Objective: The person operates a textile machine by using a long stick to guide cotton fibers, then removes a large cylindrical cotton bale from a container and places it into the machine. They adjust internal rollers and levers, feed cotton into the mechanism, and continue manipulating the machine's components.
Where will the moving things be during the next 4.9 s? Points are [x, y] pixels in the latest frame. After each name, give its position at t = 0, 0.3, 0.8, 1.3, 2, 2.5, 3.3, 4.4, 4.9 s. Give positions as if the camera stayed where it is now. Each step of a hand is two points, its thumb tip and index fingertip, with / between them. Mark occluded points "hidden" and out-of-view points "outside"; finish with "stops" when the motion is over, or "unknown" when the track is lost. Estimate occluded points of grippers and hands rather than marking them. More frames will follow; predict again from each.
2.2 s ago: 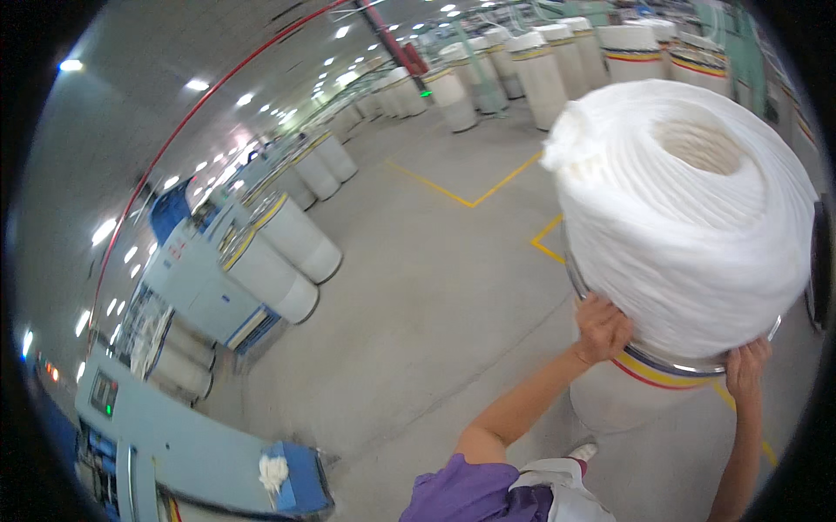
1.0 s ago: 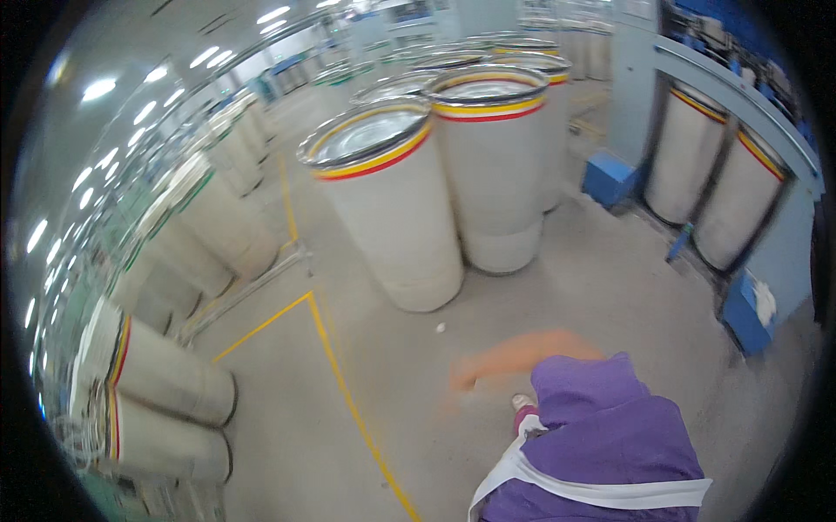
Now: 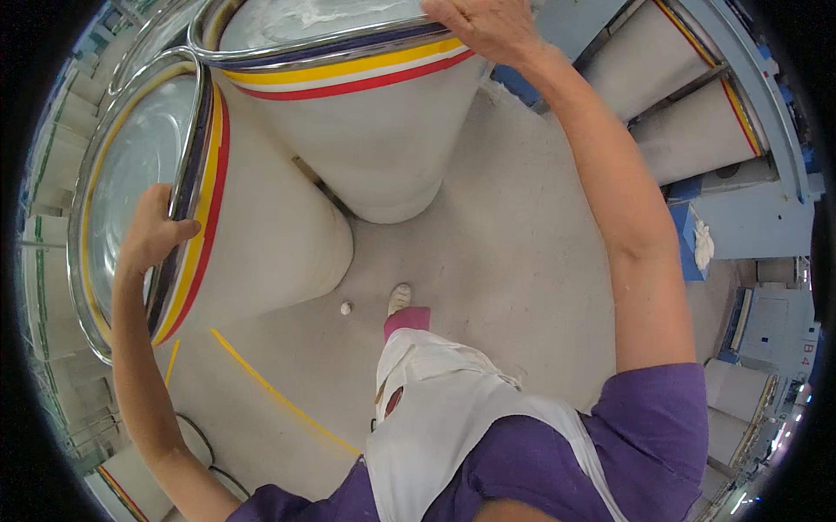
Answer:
empty white can with yellow and red stripes: [363, 94] [389, 53] [566, 138] [703, 250] [737, 271] [730, 263] [757, 229] stops
empty white can with yellow and red stripes: [206, 209] [209, 225] [270, 173] [481, 121] [539, 46] [545, 2] stops
striped can full of white cotton sliver: [643, 59] [643, 59] [643, 59] [643, 59] [643, 59] [643, 59] [643, 59] [633, 44] [620, 29]
left hand: [189, 228]/[180, 214] [207, 222]/[201, 212] [404, 300]/[389, 284] [614, 186]/[610, 173] [599, 22]/[584, 13] [627, 39]/[633, 30] [670, 55]/[669, 49] [662, 40]/[655, 33] outside
right hand: [426, 17]/[465, 24] [477, 85]/[515, 92] [710, 276]/[707, 277] [757, 330]/[758, 322] [743, 259]/[743, 271] [745, 259]/[741, 271] [764, 271]/[761, 280] [751, 159]/[754, 156] [642, 17]/[646, 15]

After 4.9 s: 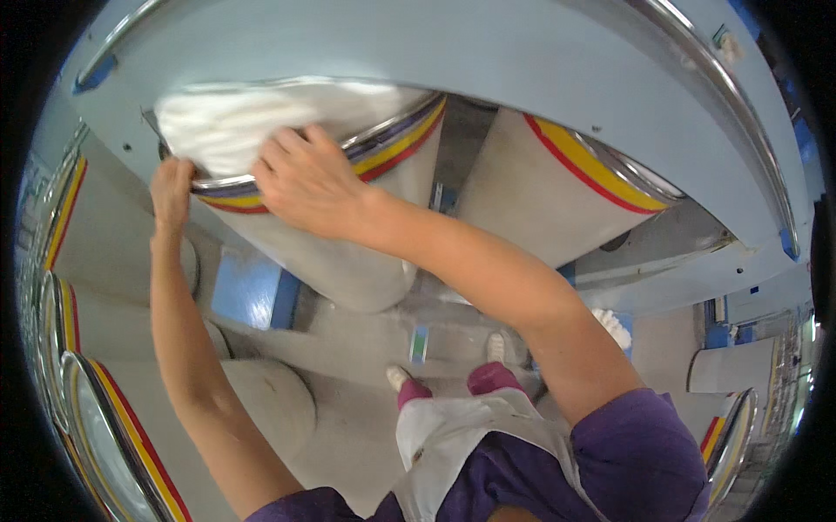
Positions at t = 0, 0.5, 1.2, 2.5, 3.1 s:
striped can full of white cotton sliver: [320, 189] [425, 238] [235, 518] hidden hidden
striped can full of white cotton sliver: [555, 189] [555, 189] [555, 189] [596, 248] [582, 254]
left hand: [191, 168]/[191, 178] [430, 369]/[430, 386] [433, 493]/[429, 503] [641, 228]/[653, 205] [601, 207]/[583, 200]
right hand: [278, 195]/[283, 174] [537, 326]/[537, 303] [327, 410]/[324, 399] [661, 198]/[664, 178] [609, 226]/[617, 222]

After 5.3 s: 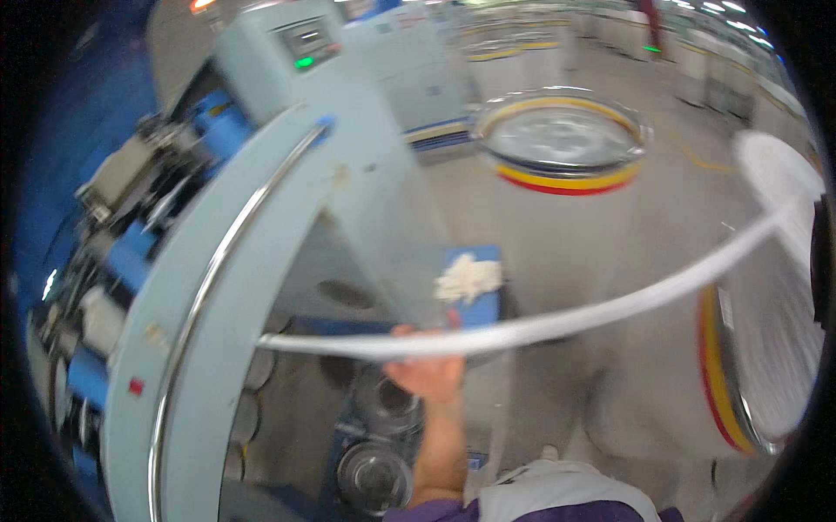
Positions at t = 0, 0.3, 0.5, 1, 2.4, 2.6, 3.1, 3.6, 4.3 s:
empty white can with yellow and red stripes: [559, 198] [559, 198] [559, 198] [559, 198] [516, 305] [449, 329] [344, 349] [341, 337] [339, 353]
striped can full of white cotton sliver: hidden [755, 362] [807, 313] [807, 313] hidden hidden hidden hidden hidden
strand of white cotton sliver: [438, 343] [434, 314] [428, 295] [382, 389] [326, 433] [304, 449] [321, 446] [317, 378] [317, 378]
left hand: [382, 373]/[400, 330] [386, 326]/[403, 297] [390, 301]/[406, 268] [375, 373]/[388, 369] [363, 469]/[379, 475] [333, 489]/[337, 479] [353, 480]/[369, 477] [221, 380]/[202, 380] [148, 323]/[158, 336]

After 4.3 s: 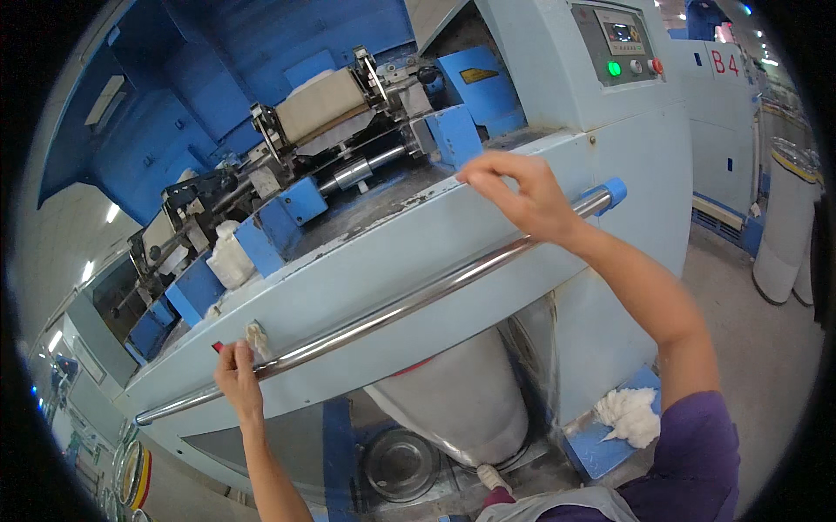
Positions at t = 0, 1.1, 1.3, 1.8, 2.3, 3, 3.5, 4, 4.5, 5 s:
left hand: [240, 336]/[249, 345] [320, 172]/[317, 171] [316, 174]/[314, 173] [320, 168]/[315, 167] [323, 157]/[324, 161] outside unknown
right hand: [471, 175]/[468, 181] [380, 143]/[385, 140] [380, 143]/[381, 140] [382, 146]/[389, 126] [382, 102]/[384, 105] [281, 374]/[251, 345] [265, 369]/[240, 334] [268, 361]/[248, 328] [262, 363]/[239, 329] [248, 353]/[260, 348]

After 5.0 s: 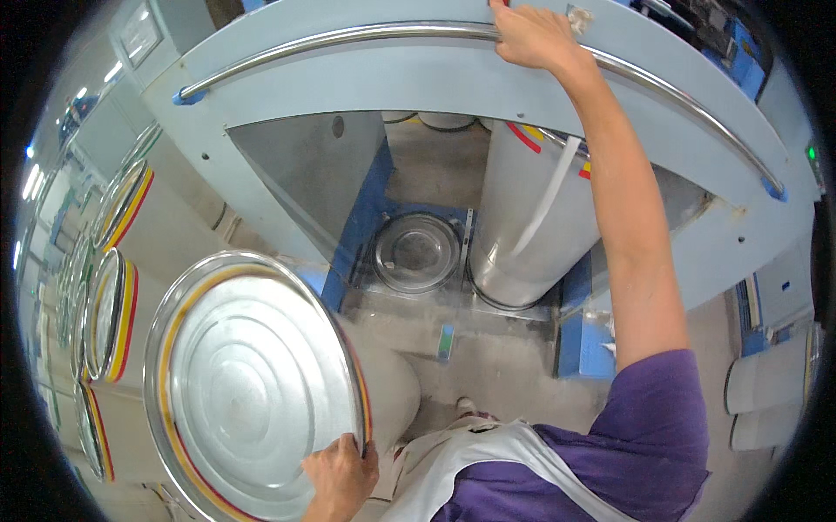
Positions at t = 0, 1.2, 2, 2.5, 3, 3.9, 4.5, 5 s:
empty white can with yellow and red stripes: [272, 391] [367, 204] [399, 204] stops
left hand: [370, 445]/[354, 455] [336, 217]/[315, 201] [364, 151]/[348, 132] [145, 71]/[156, 64] unknown
right hand: [497, 28]/[514, 34] [521, 47]/[522, 41] [506, 59]/[519, 50] [521, 57]/[536, 58] outside outside outside outside

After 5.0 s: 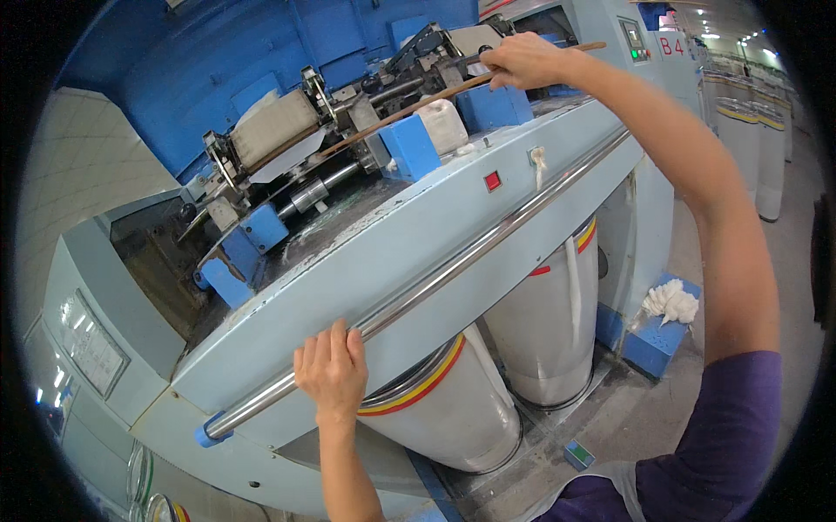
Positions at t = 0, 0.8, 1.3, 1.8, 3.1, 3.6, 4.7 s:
long wooden stick with cotton tip: [451, 91] [454, 71] [455, 64] [699, 82] outside outside outside
left hand: [351, 329]/[343, 324] [399, 309]/[381, 305] [512, 238]/[499, 203] [511, 226]/[503, 207] [550, 198]/[537, 170] [567, 176]/[554, 168] [628, 150]/[619, 118]
right hand: [491, 82]/[504, 72] [489, 59]/[491, 52] [539, 67]/[536, 70] [739, 123]/[734, 132] outside [634, 36]/[628, 29] [678, 177]/[671, 173]

